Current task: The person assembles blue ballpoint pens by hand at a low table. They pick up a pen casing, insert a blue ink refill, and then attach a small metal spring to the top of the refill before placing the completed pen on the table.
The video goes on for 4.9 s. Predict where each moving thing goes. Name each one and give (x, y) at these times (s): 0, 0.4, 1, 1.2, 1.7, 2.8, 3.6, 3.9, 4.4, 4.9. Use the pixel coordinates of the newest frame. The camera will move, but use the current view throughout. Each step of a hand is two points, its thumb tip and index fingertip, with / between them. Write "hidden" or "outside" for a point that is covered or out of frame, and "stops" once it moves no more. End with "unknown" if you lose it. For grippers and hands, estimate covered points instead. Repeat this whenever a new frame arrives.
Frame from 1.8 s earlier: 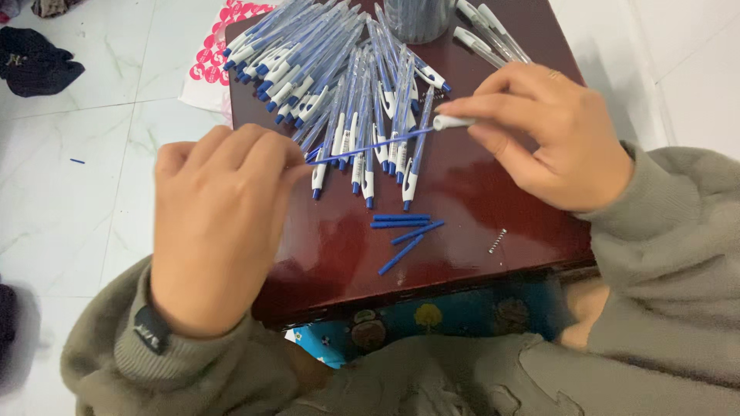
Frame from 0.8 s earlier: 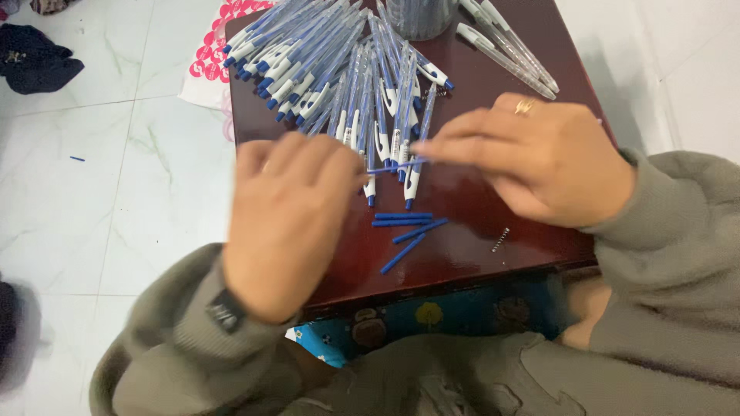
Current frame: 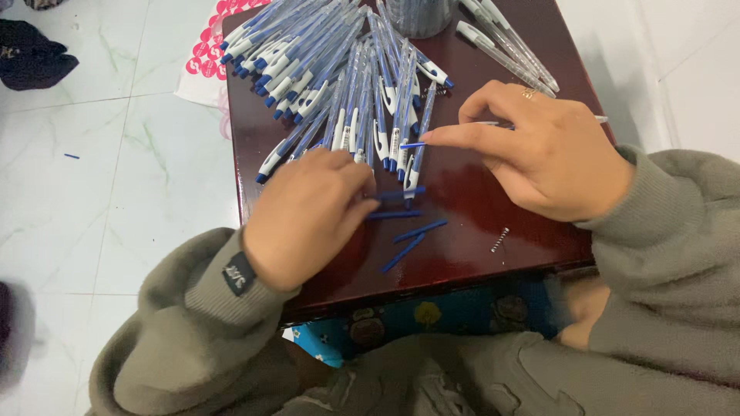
clear pen casing with white clip: (504, 126) hidden hidden hidden (509, 126) (531, 165) (364, 37) (309, 82) (307, 100) (307, 100)
clear pen casing with white clip: (512, 31) (512, 31) (512, 31) (512, 31) (512, 31) (512, 31) (512, 31) (512, 31) (613, 17) (535, 82)
thin blue ink refill: (416, 144) (424, 123) (425, 118) (425, 117) hidden hidden hidden hidden hidden hidden
short blue plastic pen plunger: (398, 194) (386, 139) (379, 129) (379, 129) (404, 153) (417, 198) hidden hidden hidden hidden
small metal spring: (499, 239) (499, 239) (499, 239) (499, 239) (499, 239) (499, 239) (499, 239) (499, 239) (477, 208) (449, 171)
left hand: (374, 204)/(359, 199) (357, 151)/(343, 152) (351, 145)/(337, 144) (351, 146)/(338, 144) (383, 160)/(368, 161) (437, 213)/(388, 207) (299, 80)/(274, 98) (283, 116)/(255, 114) (509, 252)/(525, 232) (441, 189)/(479, 182)
right hand: (491, 137)/(430, 136) (503, 124)/(443, 118) (499, 120)/(445, 115) (503, 123)/(446, 113) (513, 138)/(432, 138) (471, 182)/(453, 166) (556, 37)/outside (526, 65)/(532, 43) (619, 9)/(599, 29) (527, 47)/(537, 88)

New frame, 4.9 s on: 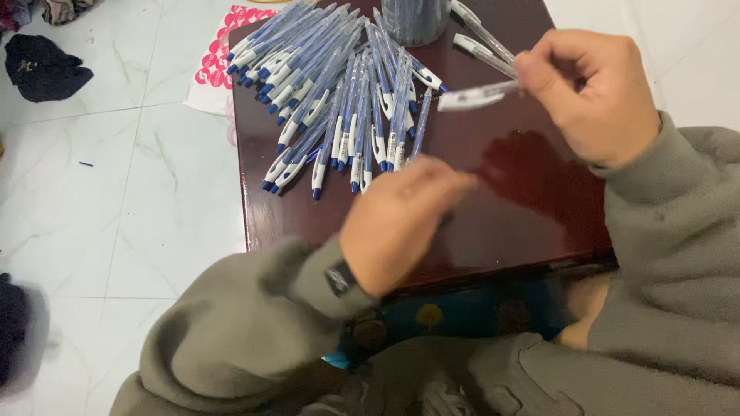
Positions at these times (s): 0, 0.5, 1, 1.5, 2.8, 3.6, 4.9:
clear pen casing with white clip: (515, 88) (491, 116) (479, 114) (446, 152) (469, 136) (483, 154) (510, 123)
thin blue ink refill: (312, 156) hidden hidden hidden (304, 162) (402, 176) (418, 133)
short blue plastic pen plunger: (391, 215) (391, 215) (391, 215) (391, 215) (391, 215) (391, 215) (361, 151)
small metal spring: (441, 173) (406, 130) (399, 120) (415, 133) hidden hidden hidden
left hand: (435, 191)/(472, 183) (398, 135)/(393, 118) (388, 130)/(379, 121) (409, 139)/(411, 127) (234, 187)/(251, 190) (377, 183)/(375, 197) (339, 159)/(331, 157)
right hand: (516, 54)/(528, 93) (489, 89)/(522, 129) (484, 95)/(512, 119) (455, 163)/(424, 142) (462, 147)/(430, 119) (479, 158)/(413, 170) (488, 115)/(450, 122)

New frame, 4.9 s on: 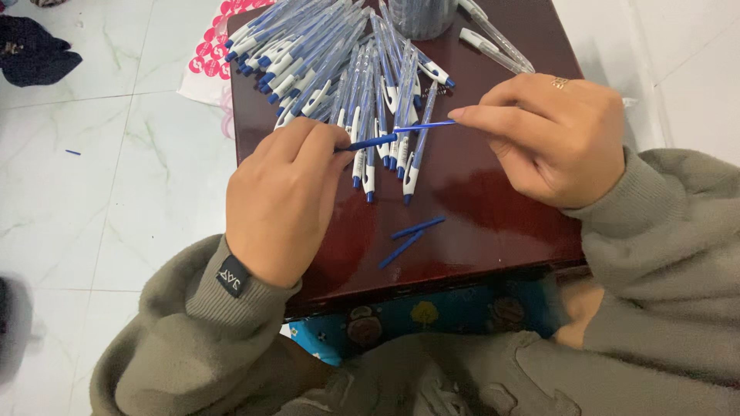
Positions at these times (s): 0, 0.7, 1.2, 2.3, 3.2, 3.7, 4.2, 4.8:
clear pen casing with white clip: (538, 112) (567, 112) (529, 151) (523, 154) (324, 101) hidden hidden hidden
clear pen casing with white clip: (509, 62) (509, 62) (509, 62) (509, 62) (510, 62) (538, 41) (510, 54) (492, 70)
short blue plastic pen plunger: (367, 143) (396, 149) hidden hidden hidden hidden hidden hidden
left hand: (343, 150)/(336, 148) (375, 168)/(372, 157) (421, 186)/(392, 208) (430, 204)/(414, 206) (315, 132)/(275, 137) (438, 125)/(423, 118) (423, 104)/(417, 95) (411, 82)/(404, 86)
right hand: (497, 110)/(459, 115) (524, 118)/(457, 124) (462, 192)/(431, 184) (478, 198)/(450, 182) (517, 73)/(529, 56) (574, 57)/(554, 46) (514, 61)/(515, 69) (507, 69)/(484, 62)

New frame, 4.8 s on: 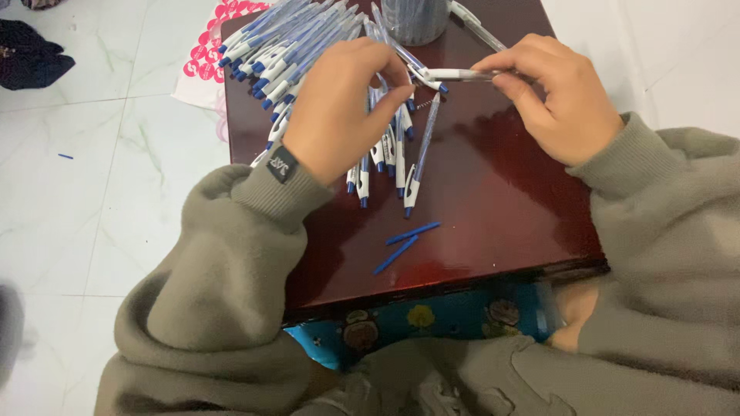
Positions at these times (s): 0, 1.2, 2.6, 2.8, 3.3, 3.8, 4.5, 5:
clear pen casing with white clip: (486, 76) (479, 73) (478, 97) (474, 108) (472, 130) (475, 130) (477, 159) hidden
thin blue ink refill: hidden hidden (309, 165) (297, 166) (376, 153) (375, 148) (386, 182) (394, 135)
left hand: (405, 88)/(399, 92) (429, 80)/(405, 40) (291, 204)/(265, 208) (269, 196)/(251, 199) (308, 172)/(326, 168) (299, 169)/(322, 164) (394, 241)/(345, 172) (383, 265)/(369, 265)
right hand: (501, 75)/(478, 68) (503, 83)/(487, 66) (487, 92)/(465, 103) (480, 108)/(463, 114) (464, 136)/(434, 115) (464, 134)/(435, 116) (478, 171)/(413, 167) (473, 139)/(426, 128)

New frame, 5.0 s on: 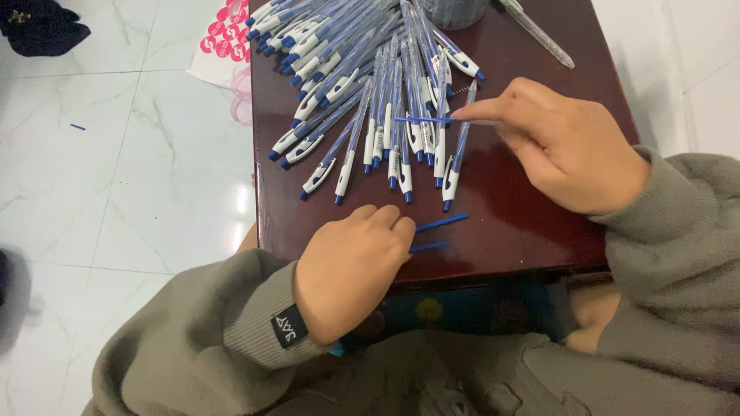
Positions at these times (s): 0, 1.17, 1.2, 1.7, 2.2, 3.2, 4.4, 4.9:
clear pen casing with white clip: hidden hidden hidden (535, 125) (535, 172) (323, 64) hidden hidden
clear pen casing with white clip: (536, 32) (536, 32) (536, 32) (536, 32) (536, 32) (557, 38) (435, 91) (408, 124)
thin blue ink refill: (425, 119) (427, 120) (428, 118) (439, 152) hidden hidden hidden hidden
short blue plastic pen plunger: (423, 247) (368, 139) (369, 139) (400, 161) hidden hidden hidden hidden
small metal spring: (460, 90) (460, 90) (460, 90) (460, 90) (460, 90) (460, 90) (386, 142) (354, 114)
left hand: (403, 253)/(390, 253) (343, 157)/(329, 159) (341, 156)/(327, 160) (368, 171)/(363, 163) (432, 209)/(436, 179) (308, 94)/(288, 106) (399, 152)/(393, 121) (342, 118)/(348, 113)
right hand: (510, 128)/(460, 113) (533, 127)/(467, 113) (534, 125)/(469, 111) (529, 139)/(450, 141) (499, 191)/(445, 183) (568, 58)/(560, 32) (396, 147)/(413, 131) (414, 112)/(385, 109)

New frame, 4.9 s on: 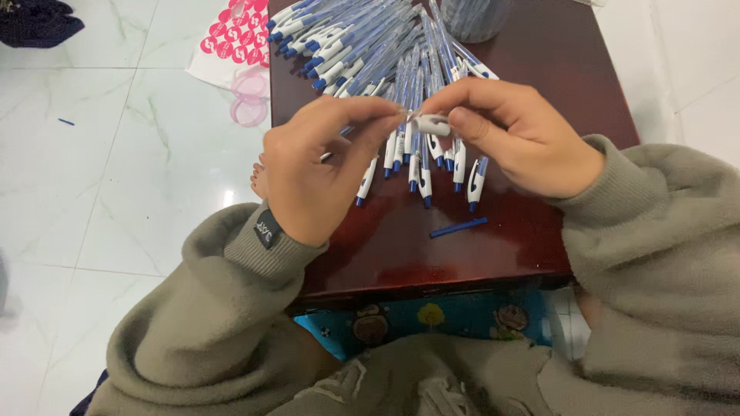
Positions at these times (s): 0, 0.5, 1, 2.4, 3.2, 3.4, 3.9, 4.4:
clear pen casing with white clip: (453, 127) (449, 124) (504, 74) (508, 56) (484, 81) (489, 72) (489, 68) (494, 67)
thin blue ink refill: hidden hidden hidden hidden (415, 72) (411, 49) stops
assembled blue and white pen: hidden hidden hidden hidden (385, 89) (378, 37) (339, 37) (336, 38)
left hand: (390, 119)/(396, 114) (392, 122)/(397, 124) (377, 93)/(382, 84) (388, 104)/(367, 99) (406, 78)/(388, 91) (386, 41)/(375, 52) (349, 44)/(350, 67) (345, 47)/(344, 76)
right hand: (454, 116)/(420, 114) (454, 114)/(421, 113) (508, 50)/(463, 80) (506, 39)/(478, 86) (471, 70)/(463, 99) (474, 59)/(466, 78) (490, 54)/(464, 64) (492, 48)/(467, 60)

